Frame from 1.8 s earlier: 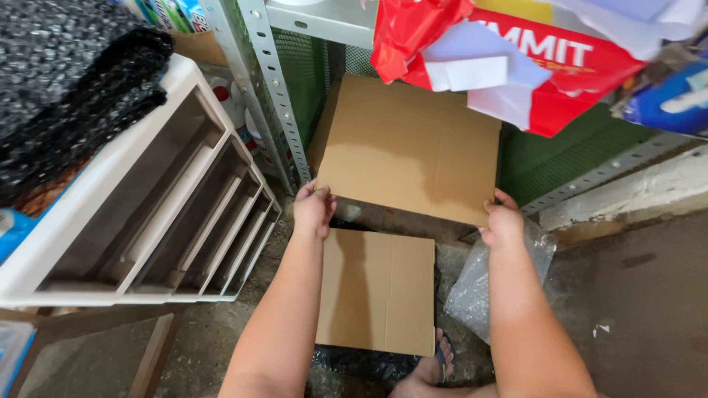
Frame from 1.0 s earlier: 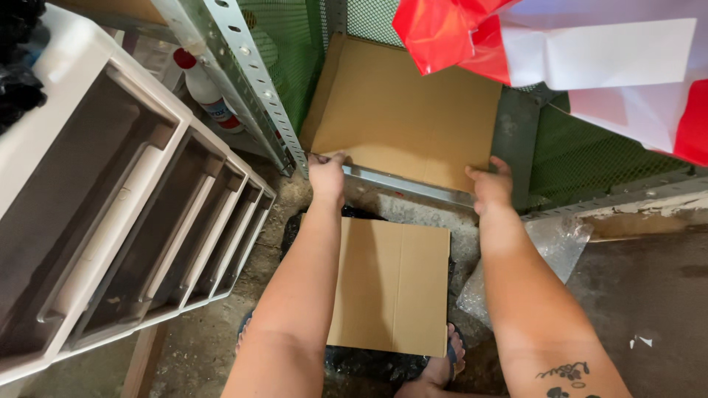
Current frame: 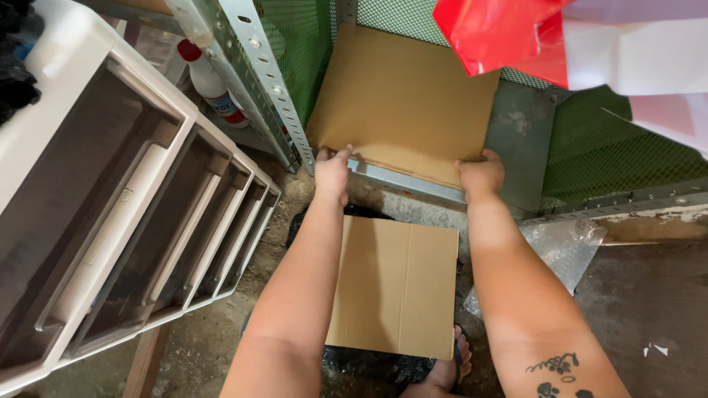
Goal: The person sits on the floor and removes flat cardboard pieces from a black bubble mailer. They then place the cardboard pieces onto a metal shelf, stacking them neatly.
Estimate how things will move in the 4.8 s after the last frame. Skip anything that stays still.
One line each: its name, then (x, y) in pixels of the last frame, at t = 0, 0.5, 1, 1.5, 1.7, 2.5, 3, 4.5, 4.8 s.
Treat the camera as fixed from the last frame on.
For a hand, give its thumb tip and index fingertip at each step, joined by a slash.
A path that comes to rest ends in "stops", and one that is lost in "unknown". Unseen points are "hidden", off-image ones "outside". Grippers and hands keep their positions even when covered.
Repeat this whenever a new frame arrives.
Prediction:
large flat cardboard sheet: (389, 285) (389, 285) (373, 291) (370, 288) (370, 285) (377, 291) (395, 265) (425, 130) (422, 118)
left hand: (357, 136)/(343, 141) (352, 159)/(341, 160) (315, 301)/(301, 292) (308, 326)/(287, 304) (311, 320)/(288, 300) (294, 319)/(291, 312) (285, 300)/(283, 299) (332, 171)/(322, 168) (344, 149)/(320, 157)
right hand: (447, 161)/(480, 148) (474, 173)/(491, 171) (440, 305)/(441, 304) (421, 337)/(445, 319) (421, 333)/(437, 319) (461, 321)/(460, 319) (497, 312)/(496, 305) (512, 188)/(516, 175) (477, 171)/(510, 159)

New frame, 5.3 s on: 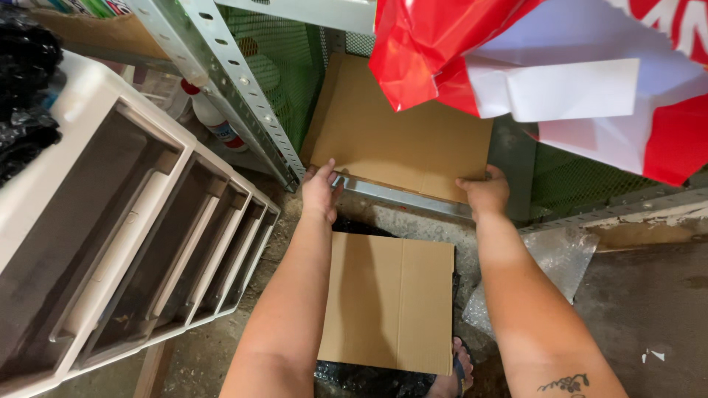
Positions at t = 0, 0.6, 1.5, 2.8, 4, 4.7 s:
large flat cardboard sheet: (404, 127) (388, 121) (381, 141) (381, 141) (381, 141) hidden
large flat cardboard sheet: (384, 302) (384, 302) (384, 302) (379, 283) (414, 191) (418, 134)
left hand: (336, 153)/(314, 166) (336, 151)/(313, 164) (326, 248)/(323, 244) (295, 336)/(292, 328) (312, 247)/(306, 233) (323, 186)/(318, 185)
right hand: (451, 178)/(489, 164) (438, 178)/(470, 159) (446, 252)/(455, 250) (446, 348)/(453, 345) (512, 278)/(522, 258) (504, 187)/(515, 179)

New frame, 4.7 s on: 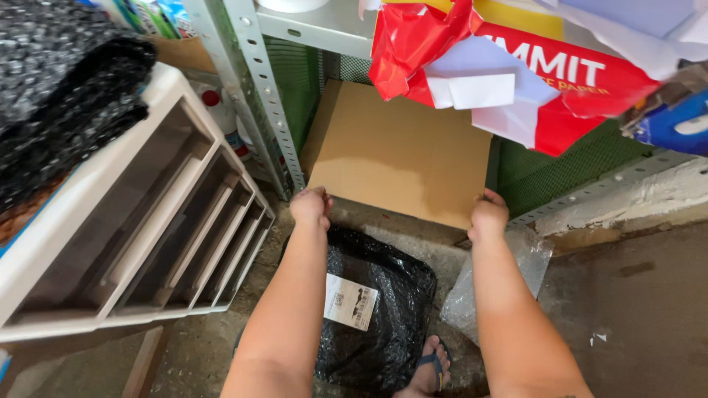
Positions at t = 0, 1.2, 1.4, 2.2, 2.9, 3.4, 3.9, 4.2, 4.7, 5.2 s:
large flat cardboard sheet: (403, 151) (385, 136) (385, 136) (384, 146) stops
black bubble mailer: (367, 310) (367, 310) (367, 310) (367, 310) (353, 303) (352, 306) (350, 311) (351, 321) (346, 357) (343, 367)
stack of small cardboard sheets: hidden hidden hidden hidden hidden hidden hidden (362, 283) (331, 315) (317, 323)
left hand: (323, 188)/(318, 188) (331, 168)/(332, 172) (330, 169)/(330, 172) (308, 233)/(306, 235) (281, 344)/(265, 339) (290, 356)/(274, 330) (316, 282)/(300, 270) (330, 282)/(292, 265) (271, 332)/(265, 327) (271, 349)/(259, 341)
right hand: (474, 192)/(483, 186) (431, 179)/(455, 170) (431, 178)/(454, 168) (435, 220)/(451, 214) (403, 338)/(428, 324) (384, 273)/(395, 260) (367, 295)/(380, 284) (356, 331)/(365, 318) (353, 361)/(365, 314) (341, 366)/(348, 326)

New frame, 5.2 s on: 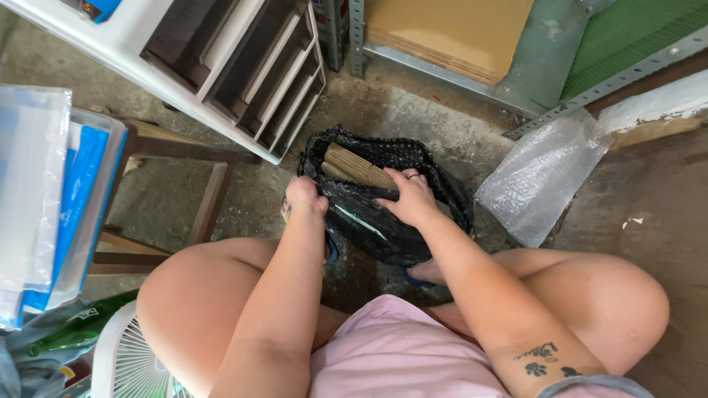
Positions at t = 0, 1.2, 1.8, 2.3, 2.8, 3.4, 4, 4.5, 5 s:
black bubble mailer: (376, 216) (433, 174) (413, 154) (423, 161) (437, 166) (402, 178) (396, 168) (385, 202) (394, 142)
stack of small cardboard sheets: (360, 168) (464, 140) (522, 137) (525, 141) (469, 132) (515, 103) (560, 105) (496, 120) (424, 141)
left hand: (316, 188)/(304, 184) (344, 133)/(331, 153) (313, 114)/(303, 138) (345, 93)/(325, 88) (386, 98)/(407, 93) (338, 129)/(357, 124) (383, 149)/(403, 142) (397, 94)/(376, 99) (392, 147)/(373, 141)
right hand: (378, 204)/(387, 176) (450, 164)/(445, 128) (532, 161)/(568, 108) (557, 165)/(581, 114) (485, 163)/(517, 105) (605, 153)/(634, 92) (635, 156)/(626, 125) (600, 140)/(582, 129) (486, 165)/(479, 169)

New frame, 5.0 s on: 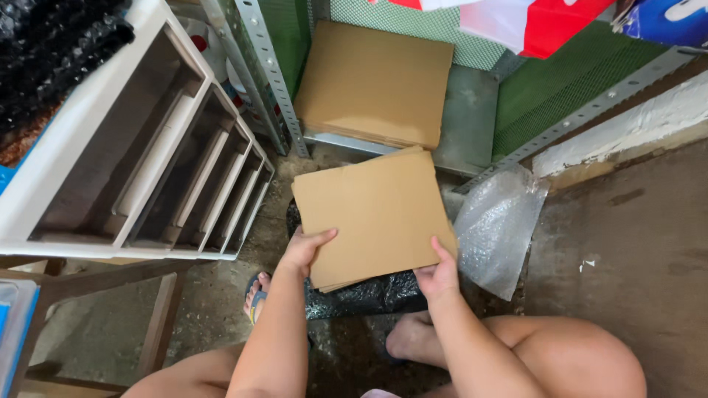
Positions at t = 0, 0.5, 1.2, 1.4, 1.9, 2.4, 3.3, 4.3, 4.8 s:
stack of small cardboard sheets: (373, 219) (371, 250) (344, 224) (345, 227) (352, 228) stops
small flat cardboard sheet: (373, 217) (372, 250) (345, 225) (346, 228) (347, 229) (341, 229) (403, 132) (375, 70) (375, 72)
left hand: (340, 234)/(323, 226) (342, 254)/(315, 252) (316, 235)/(284, 221) (321, 260)/(289, 240) (310, 256)/(287, 246) (282, 256)/(282, 257) (326, 178)/(321, 167) (340, 96)/(330, 105) (344, 93)/(327, 103)
right hand: (435, 236)/(431, 237) (416, 249)/(432, 262) (381, 251)/(405, 251) (390, 266)/(408, 257) (395, 265)/(403, 257) (400, 263)/(401, 253) (483, 187)/(490, 171) (424, 107)/(436, 99) (399, 114)/(428, 100)

